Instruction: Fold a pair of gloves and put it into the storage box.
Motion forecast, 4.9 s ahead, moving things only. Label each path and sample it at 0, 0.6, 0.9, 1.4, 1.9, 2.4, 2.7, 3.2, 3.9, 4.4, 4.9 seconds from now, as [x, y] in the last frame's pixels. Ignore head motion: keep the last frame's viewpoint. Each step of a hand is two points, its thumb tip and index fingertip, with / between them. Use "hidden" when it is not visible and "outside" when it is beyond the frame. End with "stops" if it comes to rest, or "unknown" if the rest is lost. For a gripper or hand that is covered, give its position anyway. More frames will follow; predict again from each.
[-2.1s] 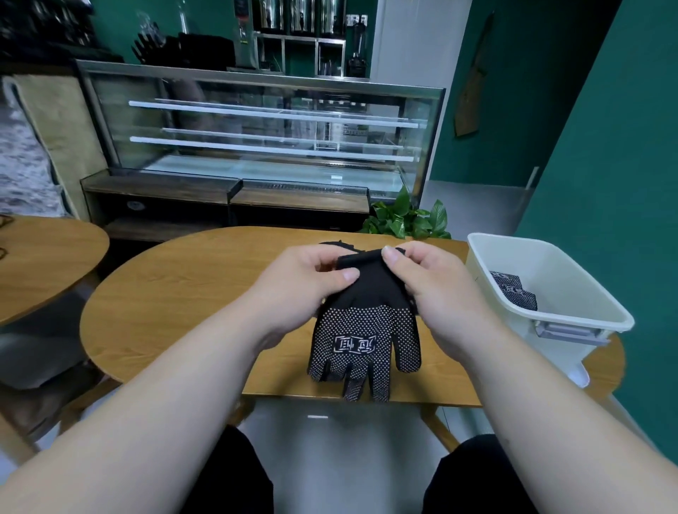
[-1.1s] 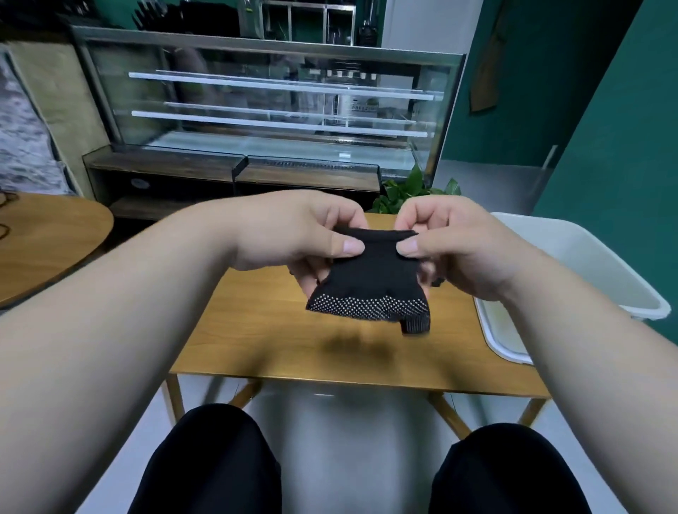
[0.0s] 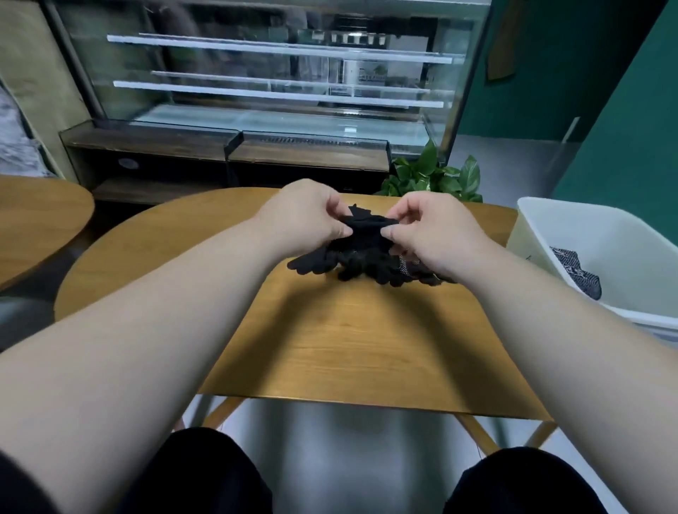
pair of black dotted gloves: [366, 244] [360, 334] [372, 347] [376, 340] [374, 337] [372, 336] [366, 334] [355, 333] [349, 338] [349, 342] [359, 348]
left hand: [349, 232]/[349, 230] [353, 390]/[348, 378] [376, 321]/[376, 303] [395, 337]/[376, 293] [382, 335]/[371, 310] [377, 329]/[369, 292] [374, 331]/[365, 292] [357, 332]/[350, 283] [310, 291]/[327, 280] [313, 288]/[332, 281] [333, 288]/[332, 284]
right hand: [385, 229]/[387, 225] [383, 385]/[378, 379] [405, 330]/[399, 328] [386, 321]/[402, 329] [384, 316]/[389, 302] [387, 322]/[394, 321] [376, 326]/[380, 327] [364, 328]/[363, 340] [364, 335]/[355, 335] [362, 320]/[352, 318] [365, 291]/[374, 292]

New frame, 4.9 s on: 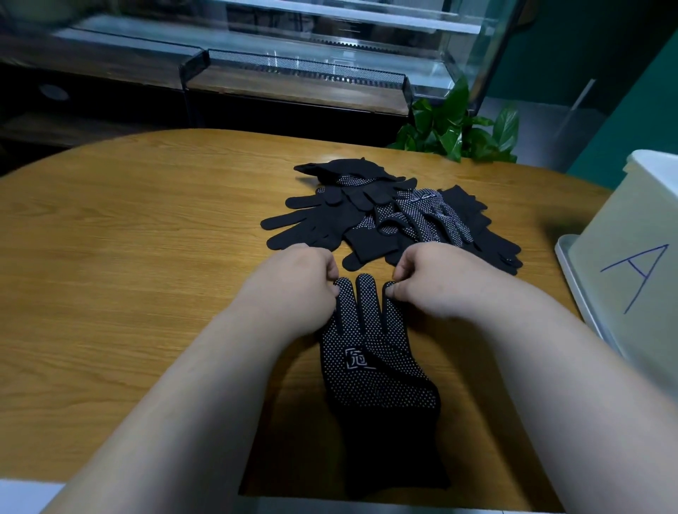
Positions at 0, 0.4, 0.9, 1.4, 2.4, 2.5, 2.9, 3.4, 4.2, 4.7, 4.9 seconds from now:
pair of black dotted gloves: [376, 376] [376, 376] [375, 377] [375, 376] [377, 377] [378, 378] [387, 407] [394, 414] [392, 417] [391, 424] [384, 420]
left hand: [336, 281]/[335, 275] [342, 287]/[338, 286] [345, 289]/[349, 276] [348, 290]/[339, 288] [356, 287]/[354, 280] [362, 294]/[365, 286] [369, 359]/[383, 350] [374, 420]/[390, 408] [361, 442]/[386, 427] [347, 368]/[358, 355] [376, 423]/[357, 357]
right hand: [385, 288]/[398, 290] [385, 284]/[379, 274] [353, 290]/[370, 282] [360, 299]/[366, 278] [382, 289]/[392, 281] [388, 298]/[398, 290] [402, 370]/[409, 371] [409, 410]/[406, 402] [411, 437]/[395, 428] [441, 423]/[405, 406] [407, 454]/[389, 429]

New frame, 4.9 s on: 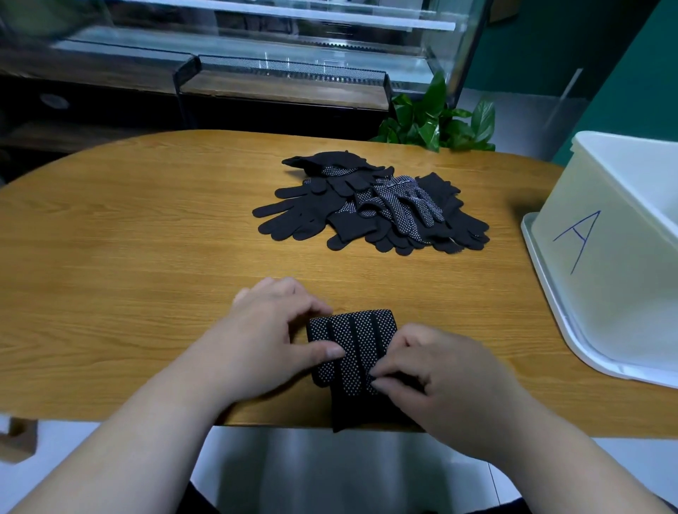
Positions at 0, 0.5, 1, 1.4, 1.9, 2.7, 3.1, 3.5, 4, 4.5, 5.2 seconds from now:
pair of black dotted gloves: [358, 362] [362, 363] [361, 368] [368, 369] [366, 381] [365, 384] [373, 382] [375, 382] [377, 387] [374, 401] [514, 391]
left hand: [348, 359]/[337, 317] [347, 358]/[327, 318] [351, 366]/[323, 333] [359, 398]/[344, 341] [360, 397]/[346, 375] [353, 377]/[356, 361] [365, 372]/[379, 346] [383, 398]/[371, 332] [363, 347]/[358, 343] [365, 364]/[350, 359] [450, 347]/[435, 336]
right hand: [375, 385]/[364, 371] [394, 316]/[394, 286] [368, 358]/[388, 337] [395, 370]/[380, 348] [412, 371]/[382, 359] [400, 391]/[393, 383] [406, 367]/[397, 366] [415, 352]/[404, 352] [392, 366]/[381, 365] [405, 372]/[389, 376] [519, 343]/[525, 351]

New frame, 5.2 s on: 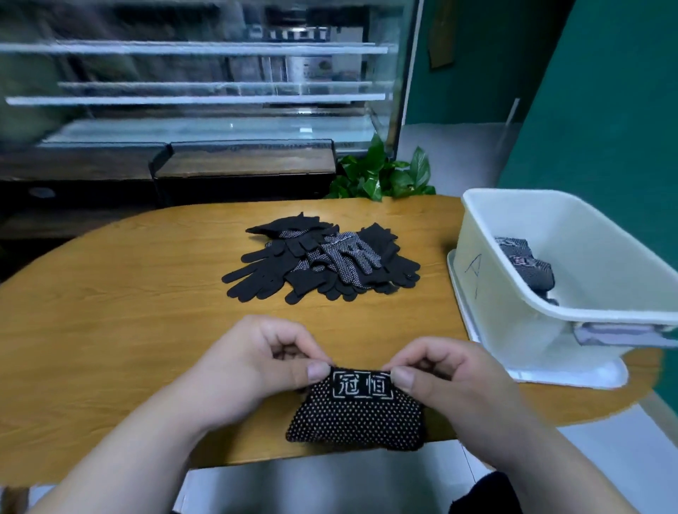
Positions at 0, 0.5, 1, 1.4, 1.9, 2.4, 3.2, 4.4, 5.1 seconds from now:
pair of black dotted gloves: [358, 409] [619, 254] [565, 271] [552, 292] [550, 291] [553, 294] [553, 294] hidden hidden
black dotted glove: [347, 254] [347, 254] [347, 254] [347, 254] [347, 254] [347, 254] [347, 254] [341, 256] [309, 299]
left hand: [337, 384]/[329, 377] [520, 237]/[524, 239] [520, 247]/[513, 253] [513, 269]/[521, 264] [510, 269]/[521, 263] [514, 204]/[504, 216] [323, 318]/[321, 334] [260, 306]/[265, 320] [291, 329]/[288, 289]
right hand: [386, 375]/[384, 380] [608, 235]/[611, 243] [575, 250]/[571, 263] [557, 272]/[556, 275] [553, 268]/[550, 273] [569, 235]/[548, 246] [354, 311]/[368, 306] [337, 253]/[341, 257] [308, 264]/[305, 264]

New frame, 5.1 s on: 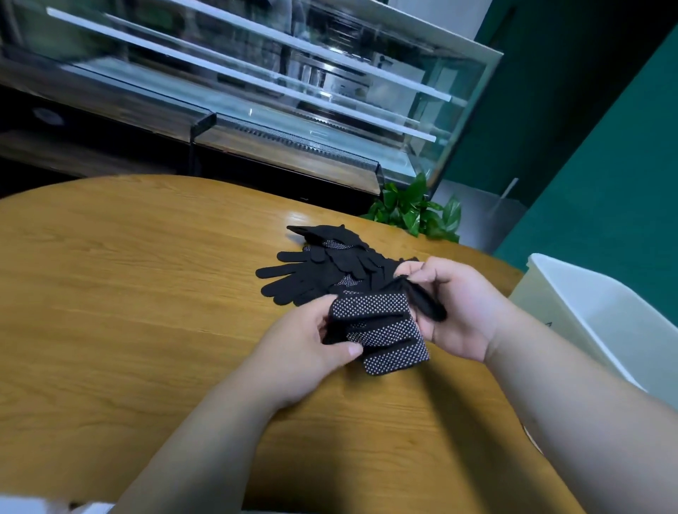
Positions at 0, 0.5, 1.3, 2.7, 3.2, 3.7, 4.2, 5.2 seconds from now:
black dotted glove: [379, 323] [358, 327] [338, 299] [247, 326] [265, 328] [259, 341] [266, 337] [292, 343]
black dotted glove: [331, 237] [331, 237] [331, 237] [321, 221] [365, 259] [403, 299] [363, 390] [375, 413]
left hand: [360, 354]/[366, 307] [341, 323]/[352, 318] [271, 254]/[303, 277] [208, 286]/[235, 277] [242, 293]/[264, 285] [253, 299]/[271, 295] [263, 281]/[283, 287] [292, 298]/[304, 306]
right hand: [411, 287]/[403, 285] [380, 288]/[384, 289] [365, 283]/[361, 248] [325, 198]/[325, 206] [396, 203]/[392, 207] [437, 254]/[430, 255] [406, 445]/[398, 448] [423, 463]/[431, 476]

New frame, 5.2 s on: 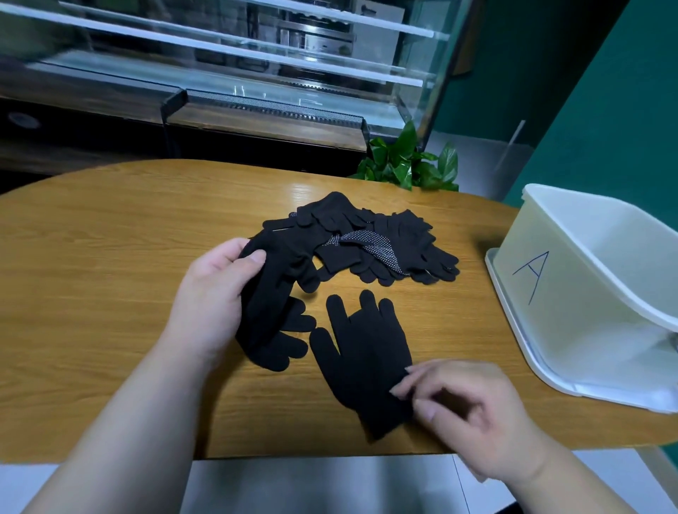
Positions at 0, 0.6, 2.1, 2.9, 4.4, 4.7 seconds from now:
black dotted glove: [271, 300] [275, 302] [271, 300] [270, 300] [240, 280] [235, 290]
black dotted glove: [368, 360] [368, 369] [374, 374] [376, 370] [371, 367] [370, 369]
left hand: [263, 254]/[278, 262] [268, 254]/[282, 260] [267, 250]/[286, 256] [267, 250]/[284, 256] [197, 248]/[199, 234] [193, 268]/[208, 254]
right hand: [412, 398]/[420, 410] [396, 372]/[394, 362] [364, 311]/[366, 309] [366, 272]/[370, 263] [394, 308]/[385, 296] [407, 345]/[397, 328]

